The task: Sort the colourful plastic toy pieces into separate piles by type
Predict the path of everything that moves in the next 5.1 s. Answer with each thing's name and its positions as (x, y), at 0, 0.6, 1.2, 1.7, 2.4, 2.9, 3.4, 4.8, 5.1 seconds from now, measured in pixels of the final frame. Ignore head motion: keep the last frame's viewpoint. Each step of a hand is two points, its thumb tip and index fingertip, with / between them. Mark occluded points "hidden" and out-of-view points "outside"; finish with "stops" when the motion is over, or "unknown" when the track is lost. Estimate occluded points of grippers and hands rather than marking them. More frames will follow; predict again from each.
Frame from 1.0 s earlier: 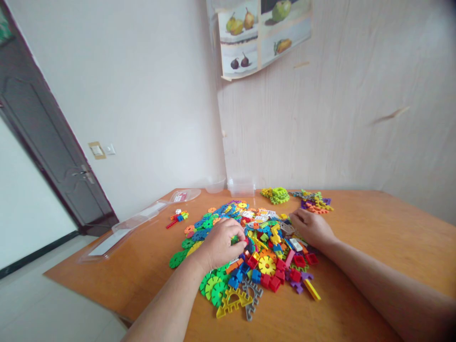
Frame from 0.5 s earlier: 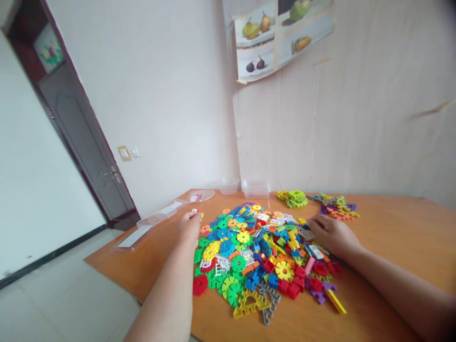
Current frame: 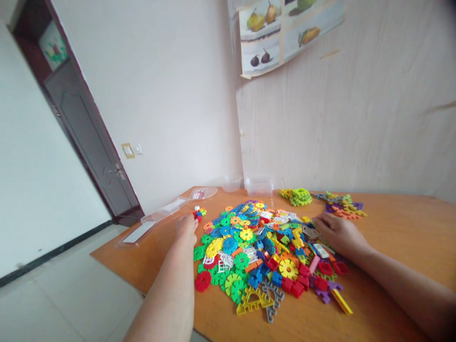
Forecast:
left hand: (195, 212)/(195, 213) (235, 209)/(232, 198) (273, 233)/(278, 228) (230, 207)/(230, 203) (193, 208)/(195, 212) (225, 202)/(221, 197) (280, 223)/(279, 222) (204, 203)/(204, 203) (206, 202)/(205, 202)
right hand: (313, 221)/(321, 232) (313, 219)/(320, 230) (311, 220)/(316, 229) (311, 223)/(317, 232) (311, 223)/(318, 233) (307, 223)/(310, 231) (305, 222)/(302, 225) (306, 224)/(307, 230) (307, 224)/(306, 228)

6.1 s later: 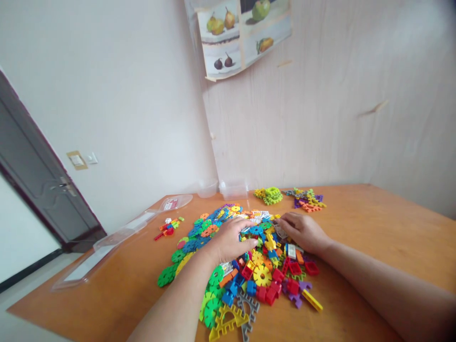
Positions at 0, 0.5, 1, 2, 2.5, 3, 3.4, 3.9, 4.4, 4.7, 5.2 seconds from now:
left hand: (257, 243)/(260, 225) (251, 233)/(257, 225) (271, 250)/(271, 250) (177, 215)/(177, 215) (173, 215)/(172, 212) (168, 213)/(173, 213) (172, 210)/(178, 212) (263, 235)/(268, 224) (272, 245)/(279, 241) (239, 212)/(238, 211) (173, 216)/(173, 219)

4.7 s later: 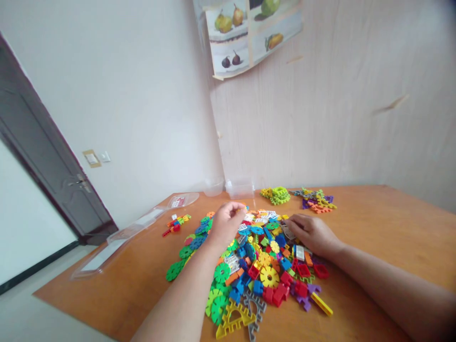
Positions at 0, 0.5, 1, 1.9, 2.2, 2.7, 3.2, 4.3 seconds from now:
left hand: (246, 211)/(245, 210) (181, 213)/(181, 216) (178, 215)/(178, 217) (234, 209)/(232, 203) (272, 240)/(279, 226) (267, 237)/(271, 232) (271, 235)/(273, 228) (177, 214)/(178, 218)
right hand: (286, 223)/(294, 233) (287, 223)/(293, 233) (287, 224)/(294, 233) (286, 222)/(293, 232) (284, 228)/(280, 227) (282, 229)/(278, 227) (275, 232)/(275, 231) (288, 222)/(287, 224)

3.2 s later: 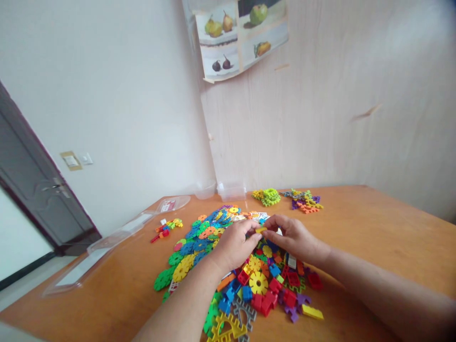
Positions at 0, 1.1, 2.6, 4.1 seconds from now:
left hand: (262, 236)/(263, 230) (166, 219)/(168, 222) (246, 231)/(251, 218) unknown
right hand: (266, 233)/(266, 232) (278, 223)/(277, 225) (269, 234)/(267, 230) (275, 224)/(276, 230)

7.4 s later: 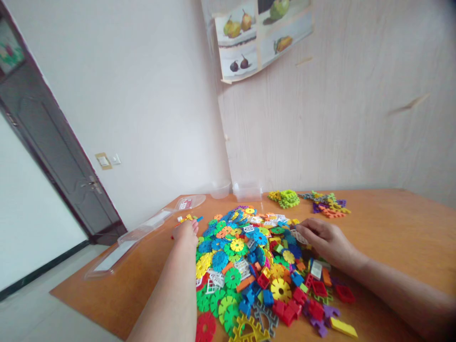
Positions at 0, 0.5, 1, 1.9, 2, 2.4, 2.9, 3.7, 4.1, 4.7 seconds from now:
short red connector piece: hidden hidden hidden hidden hidden hidden (249, 220) (191, 223) hidden hidden
left hand: (189, 215)/(191, 217) (187, 215)/(188, 217) (188, 213)/(190, 216) (268, 242)/(278, 236) (269, 244)/(280, 239) (272, 247)/(277, 246) (250, 214)/(249, 210) (186, 213)/(186, 213) (209, 205)/(207, 203) (271, 241)/(275, 239)
right hand: (298, 229)/(301, 239) (298, 228)/(304, 240) (298, 229)/(304, 241) (287, 252)/(280, 242) (286, 251)/(279, 241) (286, 252)/(281, 244) (288, 248)/(284, 246) (290, 241)/(285, 241) (290, 240)/(285, 241) (291, 237)/(290, 242)

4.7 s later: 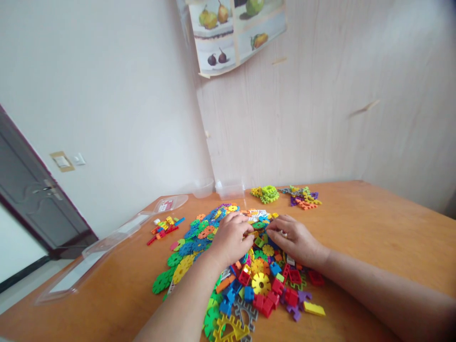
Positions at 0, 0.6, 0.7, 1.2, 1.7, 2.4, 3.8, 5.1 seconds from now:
heap of mixed colourful toy pieces: (239, 269) (239, 269) (239, 269) (239, 269) (239, 269) (237, 261) (236, 255) (238, 254)
small yellow connector piece: (254, 234) (198, 202) (184, 207) (168, 221) hidden hidden hidden hidden
left hand: (252, 237)/(256, 235) (198, 205)/(196, 204) (182, 207)/(182, 208) (160, 216)/(163, 217) (147, 210)/(158, 206) (87, 218)/(121, 200) (225, 250)/(206, 237) (221, 212)/(214, 218)
right hand: (270, 232)/(269, 237) (271, 232)/(269, 236) (270, 232)/(269, 236) (272, 232)/(269, 236) (273, 233)/(269, 233) outside (252, 249)/(247, 241) (256, 301)/(249, 286)

